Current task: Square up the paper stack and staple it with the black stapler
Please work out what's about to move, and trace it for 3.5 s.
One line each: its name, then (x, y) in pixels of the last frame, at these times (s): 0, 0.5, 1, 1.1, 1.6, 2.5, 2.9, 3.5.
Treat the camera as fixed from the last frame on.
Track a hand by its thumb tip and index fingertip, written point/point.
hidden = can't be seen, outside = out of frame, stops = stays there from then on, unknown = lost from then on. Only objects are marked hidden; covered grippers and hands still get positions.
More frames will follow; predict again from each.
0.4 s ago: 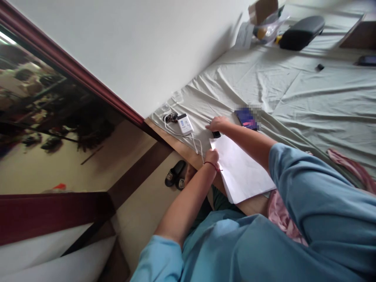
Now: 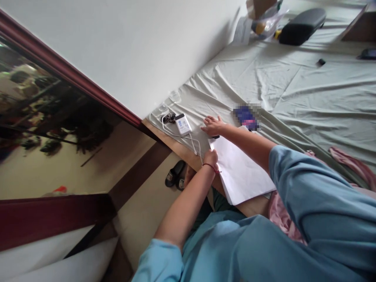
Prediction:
white paper stack: (240, 171) (239, 170) (238, 169) (237, 168) (243, 158) (242, 163) (240, 162) (234, 157)
right hand: (202, 129)/(201, 123) (199, 126)/(200, 122) (259, 129)/(254, 124) (265, 143)/(256, 139) (265, 149)/(264, 157) (265, 153)/(262, 157) (264, 153)/(263, 154) (258, 157)/(260, 161)

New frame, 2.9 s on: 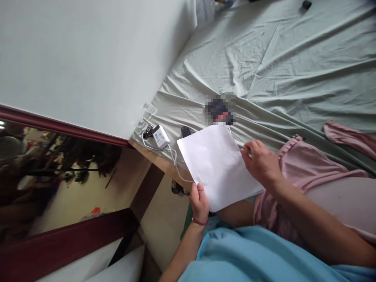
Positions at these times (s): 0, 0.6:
white paper stack: (219, 166) (212, 162)
right hand: (242, 151)/(243, 151) (237, 156)/(241, 159)

